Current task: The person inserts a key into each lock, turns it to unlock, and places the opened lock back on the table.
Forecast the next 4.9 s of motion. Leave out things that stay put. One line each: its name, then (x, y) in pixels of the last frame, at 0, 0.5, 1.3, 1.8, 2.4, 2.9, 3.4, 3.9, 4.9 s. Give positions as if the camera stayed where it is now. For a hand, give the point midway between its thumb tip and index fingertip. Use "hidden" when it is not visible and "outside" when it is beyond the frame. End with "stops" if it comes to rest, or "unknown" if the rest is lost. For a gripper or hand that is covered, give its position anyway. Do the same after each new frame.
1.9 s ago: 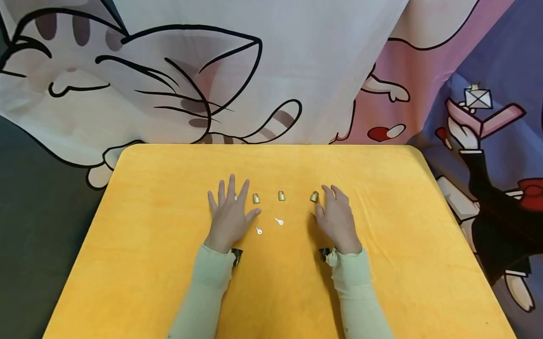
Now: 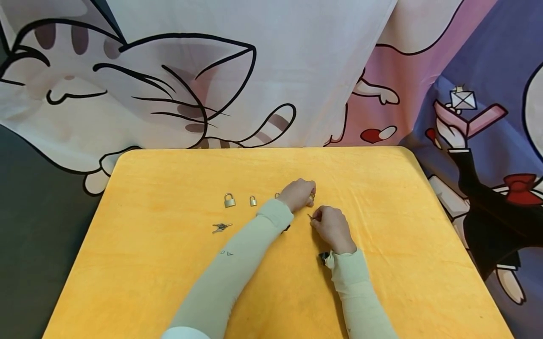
medium brass padlock: (311, 199) (309, 196) (303, 193) stops
small metal key: (311, 217) (310, 216) (310, 204) (308, 197) (306, 199) stops
left hand: (313, 200) (311, 201) (304, 191) (301, 188) (300, 190) (298, 192) stops
right hand: (313, 222) (311, 222) (311, 206) (310, 199) (307, 201) stops

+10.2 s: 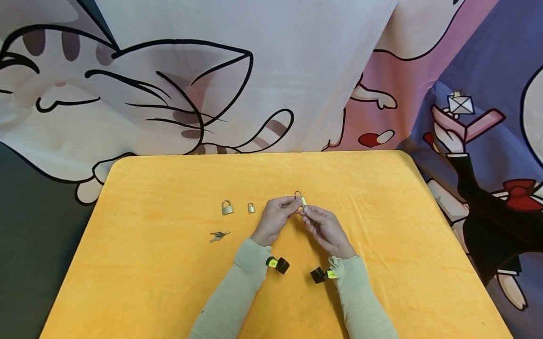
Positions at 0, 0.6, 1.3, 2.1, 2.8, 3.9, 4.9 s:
medium brass padlock: (302, 201) (301, 200) (302, 202) (312, 204) (320, 205) stops
small metal key: (305, 209) (304, 209) (303, 213) (314, 213) (321, 215) stops
left hand: (302, 202) (302, 201) (303, 202) (283, 200) (269, 221) (276, 234) (272, 227)
right hand: (304, 209) (302, 209) (304, 205) (314, 205) (323, 209) (276, 199) (275, 203)

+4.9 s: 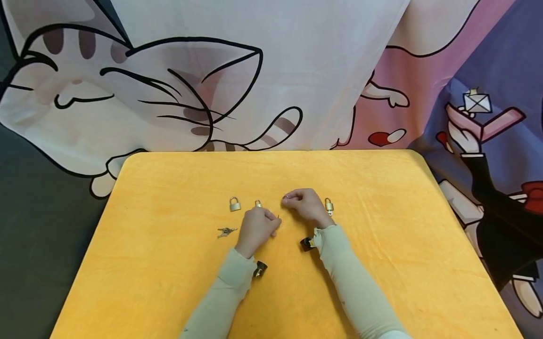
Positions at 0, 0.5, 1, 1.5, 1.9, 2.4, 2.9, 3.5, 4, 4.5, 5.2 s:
small silver key: (279, 218) (280, 212) stops
left hand: (279, 224) (281, 216) (280, 211) (279, 212) (279, 210) (280, 210) stops

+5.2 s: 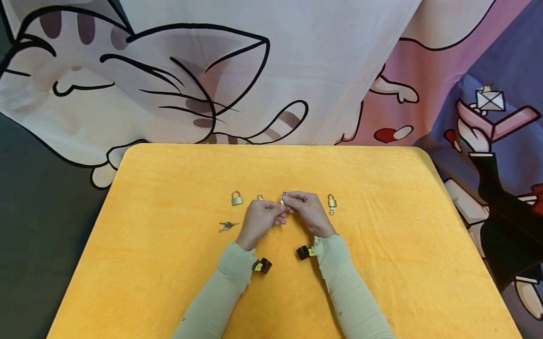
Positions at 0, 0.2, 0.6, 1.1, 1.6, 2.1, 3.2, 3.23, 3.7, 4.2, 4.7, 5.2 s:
left hand: (285, 210) (285, 209) (284, 209) (283, 210) (284, 210) (283, 210) (282, 210) (282, 210) (282, 211) (267, 203) (255, 212) (259, 237)

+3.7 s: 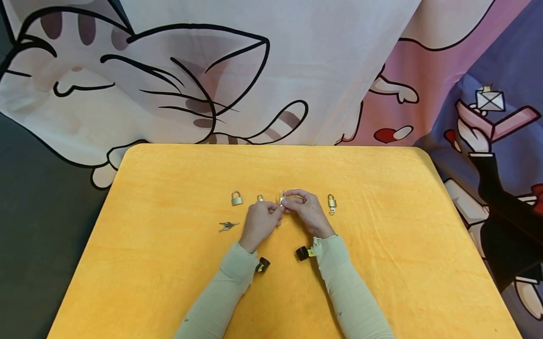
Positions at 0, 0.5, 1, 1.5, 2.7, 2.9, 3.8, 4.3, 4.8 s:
small silver key: hidden (263, 232) (263, 232) (264, 234) (257, 219) (256, 213) (260, 202) stops
left hand: (282, 211) (267, 203) (255, 212) (259, 237) (255, 226) (255, 220) (259, 205) stops
right hand: (282, 199) (285, 199) (290, 200) (291, 194) (258, 204) (259, 202) (264, 192) (264, 195) (262, 197)

